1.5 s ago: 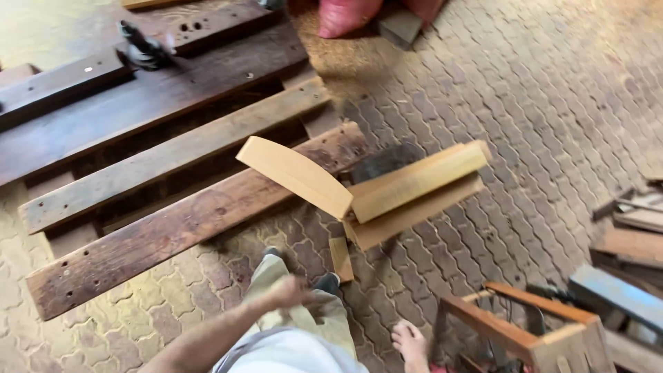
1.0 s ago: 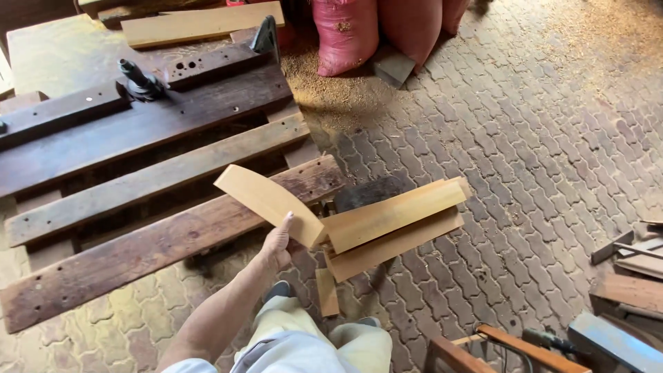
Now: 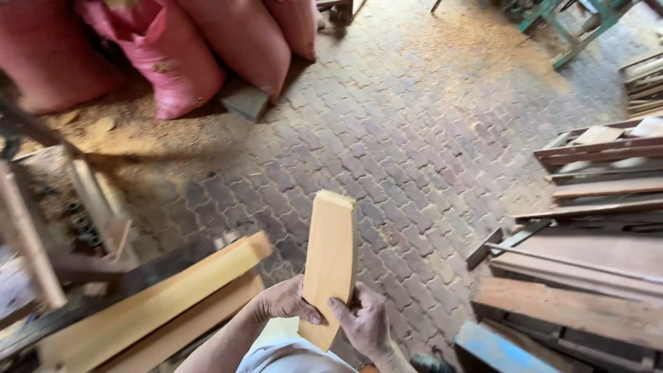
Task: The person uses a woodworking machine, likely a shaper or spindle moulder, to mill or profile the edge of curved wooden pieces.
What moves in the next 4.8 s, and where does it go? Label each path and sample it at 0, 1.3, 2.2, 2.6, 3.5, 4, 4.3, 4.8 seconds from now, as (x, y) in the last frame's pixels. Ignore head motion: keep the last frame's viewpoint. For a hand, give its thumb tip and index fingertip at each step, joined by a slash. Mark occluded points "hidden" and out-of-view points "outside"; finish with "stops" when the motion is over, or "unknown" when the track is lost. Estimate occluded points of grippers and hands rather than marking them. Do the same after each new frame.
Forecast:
curved light wooden piece: (330, 267) (190, 160) outside outside outside outside outside outside
left hand: (322, 320)/(342, 288) (126, 160)/(146, 175) outside outside outside outside outside outside
right hand: (335, 300)/(337, 289) (197, 134)/(200, 140) outside outside outside outside outside outside

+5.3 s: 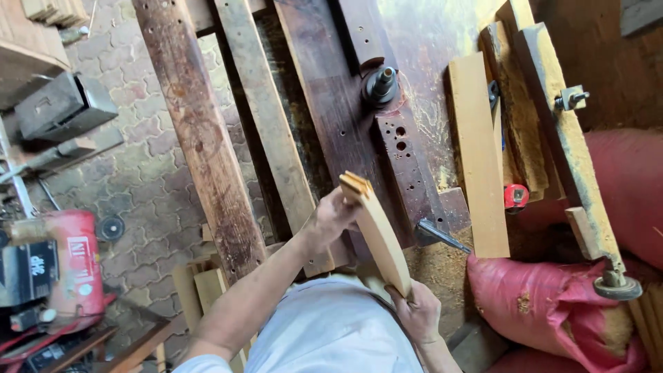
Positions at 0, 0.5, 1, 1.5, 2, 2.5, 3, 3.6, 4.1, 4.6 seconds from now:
curved light wooden piece: (380, 238) (363, 273) (369, 266) (385, 261) (391, 256) (387, 256) (380, 253) (372, 205) (377, 177) (370, 159)
left hand: (359, 200)/(361, 192) (338, 273)/(348, 244) (339, 248)/(354, 233) (365, 238)/(374, 227) (375, 235)/(380, 219) (374, 234)/(376, 219) (361, 226)/(369, 214) (363, 163)/(356, 169) (372, 137)/(353, 157) (367, 112)/(343, 140)
right hand: (386, 287)/(394, 278) (383, 306)/(394, 296) (389, 313)/(401, 304) (413, 312)/(421, 295) (420, 304)/(425, 285) (416, 298)/(421, 281) (411, 298)/(417, 279) (388, 269)/(389, 259) (356, 219)/(367, 188) (350, 171)/(353, 142)

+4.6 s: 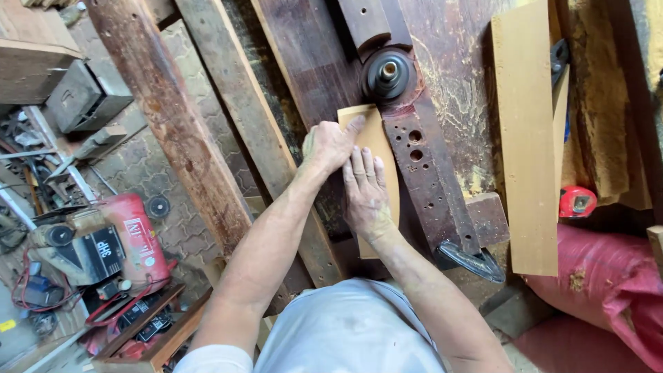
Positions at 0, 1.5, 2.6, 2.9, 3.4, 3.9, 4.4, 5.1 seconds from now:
curved light wooden piece: (372, 174) (361, 144) (349, 117) (346, 110) (348, 104) (347, 102) (344, 93) (335, 75)
left hand: (365, 117)/(341, 148) (352, 88)/(333, 124) (339, 57)/(323, 93) (337, 49)/(320, 66) (335, 41)/(317, 56) (334, 40)/(315, 53) (328, 29)/(310, 46) (318, 7)/(303, 32)
right hand: (349, 190)/(350, 157) (341, 165)/(337, 131) (332, 137)/(326, 104) (328, 128)/(322, 96) (334, 147)/(324, 112) (334, 161)/(326, 126) (334, 147)/(324, 115) (331, 132)/(320, 101)

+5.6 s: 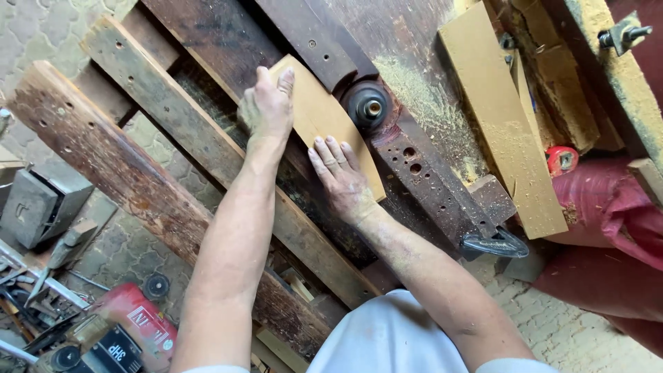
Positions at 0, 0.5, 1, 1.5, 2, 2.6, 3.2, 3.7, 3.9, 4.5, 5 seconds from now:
curved light wooden piece: (324, 124) (320, 115) (312, 107) (305, 100) (298, 95) (288, 88) (296, 95) (284, 86) (281, 83) (276, 76) (273, 74)
left hand: (291, 66)/(271, 79) (292, 59)/(271, 76) (282, 51)/(262, 71) (268, 48)/(252, 63) (259, 42)/(241, 60) (245, 36)/(228, 57) (256, 43)/(236, 55) (239, 35)/(221, 56) (235, 34)/(219, 55) (226, 28)/(210, 51) (220, 28)/(203, 48)
right hand: (330, 173)/(313, 147) (328, 166)/(309, 141) (326, 158)/(303, 134) (313, 161)/(297, 128) (296, 163)/(290, 117) (286, 158)/(280, 109) (291, 165)/(292, 117) (286, 157)/(280, 107) (287, 153)/(276, 106) (281, 153)/(270, 101) (277, 149)/(267, 97)

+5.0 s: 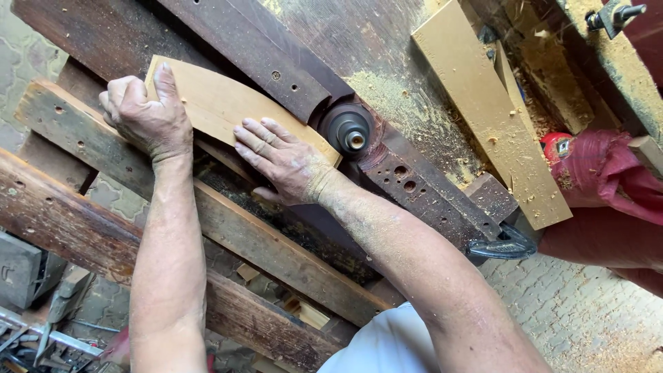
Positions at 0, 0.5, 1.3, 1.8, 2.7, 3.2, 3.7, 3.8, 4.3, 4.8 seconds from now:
curved light wooden piece: (238, 111) (233, 107) (212, 96) (237, 170) (354, 355) (333, 341) (339, 361) (343, 369) outside outside
left hand: (169, 70)/(155, 95) (165, 69)/(150, 93) (140, 60)/(127, 77) (174, 137)/(176, 149) (305, 332)/(328, 327) (272, 332)/(305, 325) (271, 358)/(305, 347) (271, 365)/(301, 349) outside outside
right hand: (259, 192)/(236, 141) (257, 188)/(233, 139) (238, 178)/(210, 127) (271, 312)/(260, 291) outside outside/(416, 368) outside outside outside outside

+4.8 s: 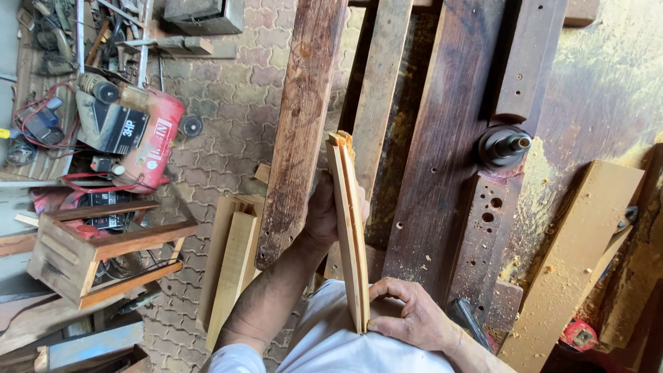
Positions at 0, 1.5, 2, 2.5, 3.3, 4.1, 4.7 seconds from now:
curved light wooden piece: (349, 232) (272, 312) (297, 320) (310, 336) (312, 339) outside outside
left hand: (322, 178)/(349, 186) (260, 254)/(277, 268) (281, 264)/(302, 268) (289, 277)/(310, 281) (294, 275)/(309, 291) outside outside
right hand: (370, 328)/(364, 306) outside outside outside outside outside outside

